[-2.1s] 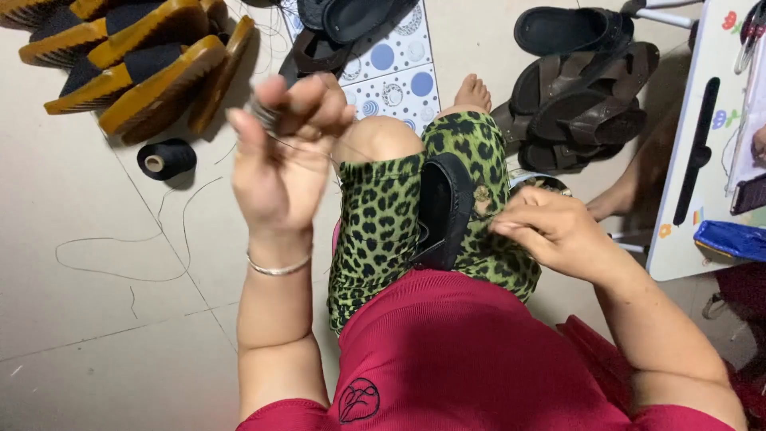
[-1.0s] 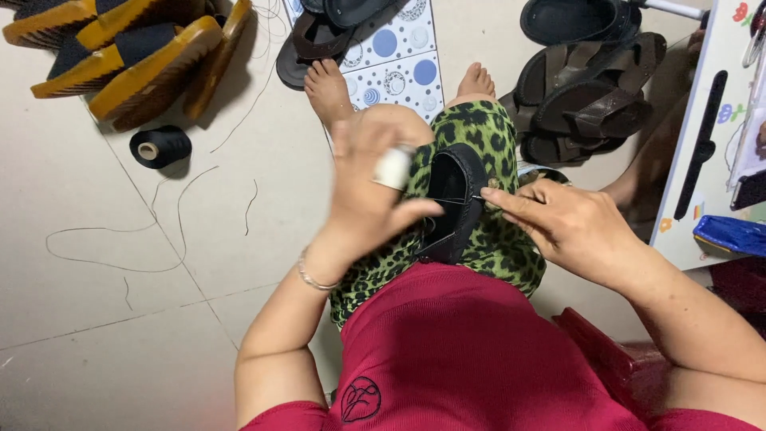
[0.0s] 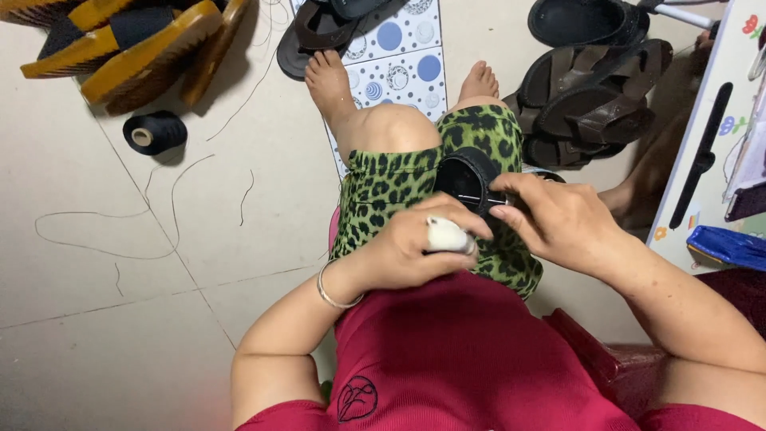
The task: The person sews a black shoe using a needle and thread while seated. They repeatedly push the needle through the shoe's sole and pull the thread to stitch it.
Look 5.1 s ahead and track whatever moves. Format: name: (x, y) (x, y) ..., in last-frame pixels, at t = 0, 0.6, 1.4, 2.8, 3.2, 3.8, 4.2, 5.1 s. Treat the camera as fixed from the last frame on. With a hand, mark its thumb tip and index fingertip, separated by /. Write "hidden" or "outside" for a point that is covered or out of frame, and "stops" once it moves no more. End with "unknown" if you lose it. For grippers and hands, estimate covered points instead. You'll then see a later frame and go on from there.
black shoe: (464, 198) (460, 207) (452, 201) (467, 213) stops
sewing awl needle: (491, 201) (566, 195) (464, 193) (513, 238) (489, 238) hidden hidden (486, 207)
black stitching thread: (467, 206) (452, 195) (450, 195) (435, 228) (451, 241) (433, 241) (402, 154) (371, 197)
left hand: (471, 248)/(471, 233) (419, 186)/(426, 161) (459, 215)/(438, 234) (426, 184)/(417, 204) (435, 221)/(447, 183) (416, 261)/(422, 272) (328, 44)/(360, 14) (288, 142)/(271, 134)
right hand: (497, 208)/(495, 180) (599, 208)/(581, 176) (479, 194)/(483, 187) (526, 245)/(508, 255) (497, 237)/(479, 238) (745, 117)/(716, 153) (519, 238)/(495, 247) (523, 232)/(490, 203)

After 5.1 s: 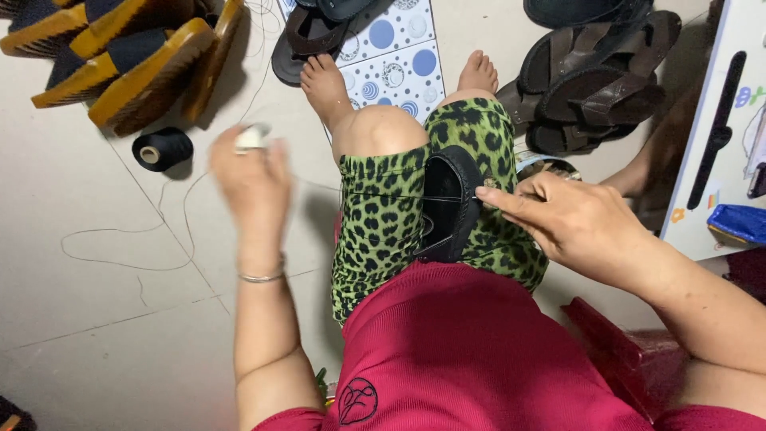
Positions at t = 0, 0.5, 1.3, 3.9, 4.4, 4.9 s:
black shoe: (450, 205) (459, 204) (455, 201) (445, 186) (445, 186) (450, 191)
sewing awl needle: (481, 198) (495, 200) (476, 194) (562, 181) (473, 187) (483, 188)
black stitching thread: (365, 194) (461, 200) (457, 194) hidden (381, 193) (455, 190)
left hand: (278, 144)/(262, 138) (482, 222)/(460, 150) (449, 204)/(456, 194) (473, 226)/(459, 186) (308, 144)/(290, 132) (478, 211)/(451, 143)
right hand: (521, 221)/(484, 193) (543, 218)/(490, 193) (485, 208)/(481, 177) (520, 188)/(509, 156) (515, 207)/(478, 184) (525, 203)/(487, 177)

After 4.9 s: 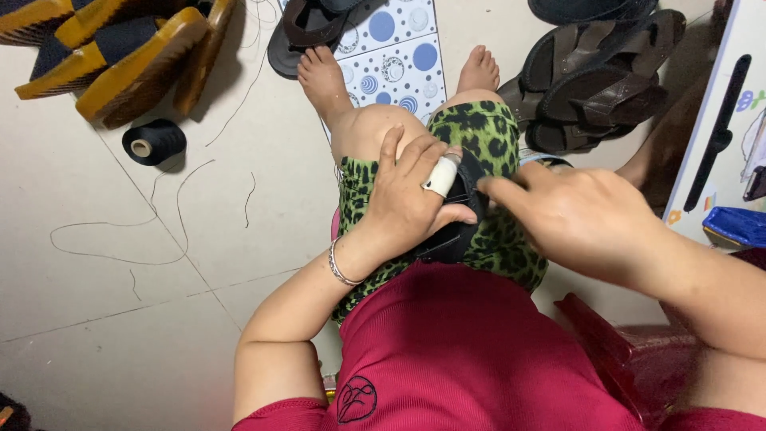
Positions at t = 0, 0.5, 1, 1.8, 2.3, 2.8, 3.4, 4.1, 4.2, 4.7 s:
black shoe: (457, 206) (458, 191) (456, 198) (456, 198) (456, 198) (456, 198) (450, 210) (454, 181) (454, 181) (471, 184)
sewing awl needle: (486, 195) (482, 190) (561, 197) hidden hidden (536, 156) (493, 206) (596, 165) (578, 172) (498, 205)
black stitching thread: (458, 198) (458, 195) (452, 187) (436, 180) (377, 117) (392, 151) (410, 192) (299, 185) (373, 198) (465, 201)
left hand: (481, 220)/(455, 150) (464, 239)/(464, 228) (434, 181)/(426, 133) (403, 213)/(384, 227) (271, 17)/(321, 4) (420, 174)/(413, 166) (352, 183)/(330, 160) (262, 190)/(224, 170) (344, 195)/(303, 157) (480, 224)/(466, 136)
right hand: (528, 212)/(491, 184) (493, 201)/(485, 169) (586, 207)/(552, 170) outside (522, 172)/(507, 198) (484, 153)/(476, 136) (472, 181)/(464, 147) (568, 177)/(606, 107) (559, 206)/(557, 159) (535, 217)/(504, 202)

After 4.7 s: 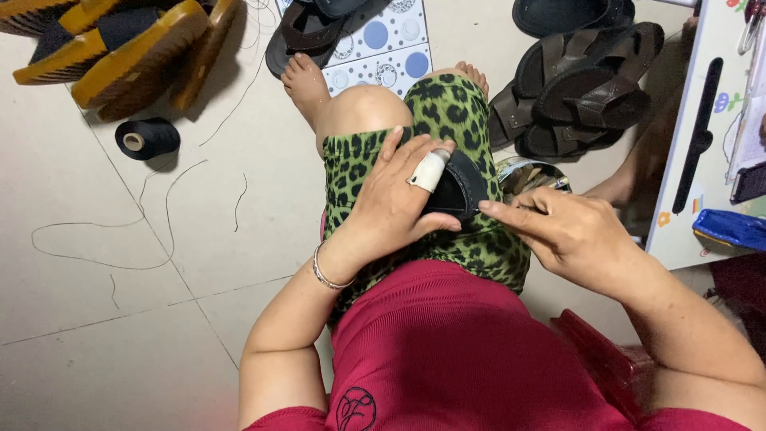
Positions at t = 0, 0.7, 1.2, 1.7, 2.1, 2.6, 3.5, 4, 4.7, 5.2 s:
sewing awl needle: (481, 211) (468, 204) (476, 192) (476, 212) (562, 225) (533, 236) (518, 238) (509, 239) (569, 181) (482, 207)
black stitching thread: (450, 206) (458, 201) (463, 197) (464, 214) (491, 218) (483, 230) (427, 181) (392, 151) (319, 184) (449, 206)
left hand: (464, 229)/(450, 146) (469, 224)/(446, 145) (460, 209)/(446, 206) (464, 224)/(466, 204) (461, 198)/(462, 183) (408, 177)/(409, 165) (445, 212)/(444, 202) (335, 128)/(360, 103) (260, 161)/(285, 165) (446, 211)/(409, 145)
right hand: (515, 222)/(486, 207) (493, 213)/(498, 203) (496, 204)/(500, 191) (496, 216)/(494, 203) (572, 239)/(547, 208) (549, 246)/(555, 269) (615, 145)/(622, 132) (518, 244)/(501, 253) (555, 201)/(551, 146) (523, 226)/(489, 202)

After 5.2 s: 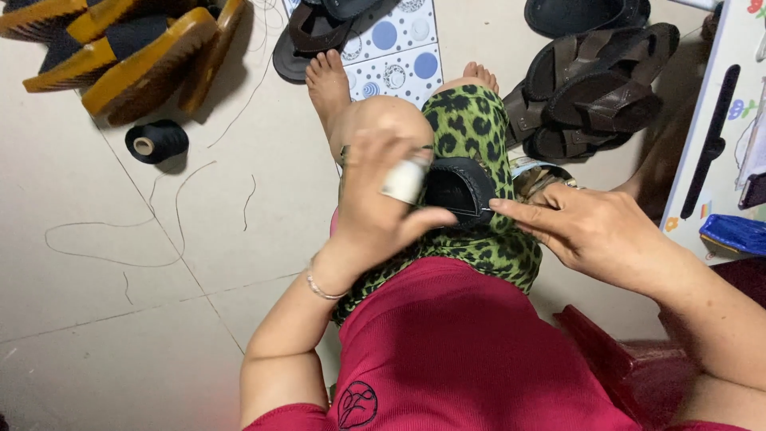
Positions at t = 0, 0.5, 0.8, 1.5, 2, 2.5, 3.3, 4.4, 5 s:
sewing awl needle: (488, 210) (481, 208) (483, 205) (500, 207) (494, 209) (569, 215) hidden (549, 180) (487, 212)
black stitching thread: (455, 211) (454, 212) (453, 213) (452, 215) (479, 213) (495, 217) hidden (451, 206) (385, 203)
left hand: (451, 215)/(413, 147) (484, 229)/(463, 160) (459, 233)/(451, 229) (423, 189)/(420, 162) (479, 254)/(484, 238) (460, 198)/(465, 168) (435, 220)/(438, 196) (410, 163)/(385, 150) (261, 163)/(258, 152)
right hand: (530, 229)/(496, 205) (501, 221)/(499, 203) (499, 218)/(501, 195) (531, 224)/(506, 183) (511, 222)/(511, 201) (604, 236)/(579, 186) (560, 169)/(557, 152) (558, 173)/(538, 193) (529, 230)/(497, 206)

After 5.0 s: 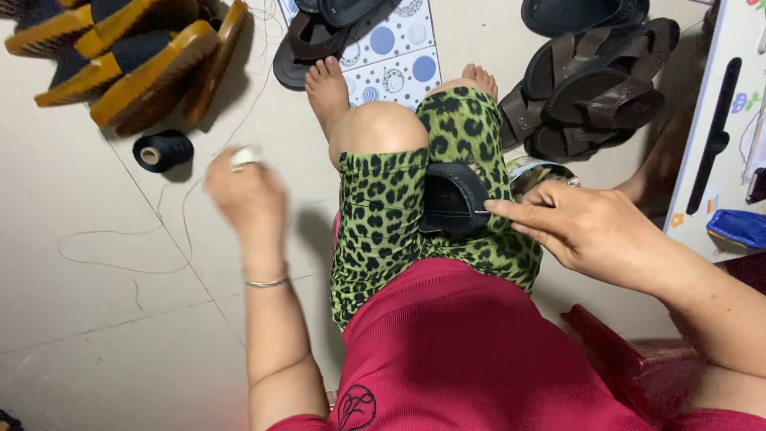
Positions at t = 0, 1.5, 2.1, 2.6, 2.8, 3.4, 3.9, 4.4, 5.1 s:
sewing awl needle: (483, 212) (478, 206) (505, 209) (486, 202) (473, 202) (482, 208) (461, 201) (563, 203) (451, 232)
black stitching thread: (383, 206) (462, 208) (452, 205) (442, 203) (442, 204) (445, 206) (446, 208) (477, 202) (439, 226)
left hand: (259, 169)/(256, 159) (455, 216)/(456, 201) (468, 228)/(467, 200) (407, 192)/(405, 172) (465, 224)/(440, 210) (471, 225)/(441, 239) (450, 250)/(447, 250) (443, 198)/(446, 170) (437, 232)/(438, 201)
right hand: (526, 229)/(493, 206) (496, 221)/(497, 195) (556, 225)/(515, 192) (525, 217)/(493, 196) (512, 216)/(478, 196) (524, 225)/(484, 198) (502, 198)/(495, 199) (629, 236)/(558, 180) (474, 240)/(455, 228)

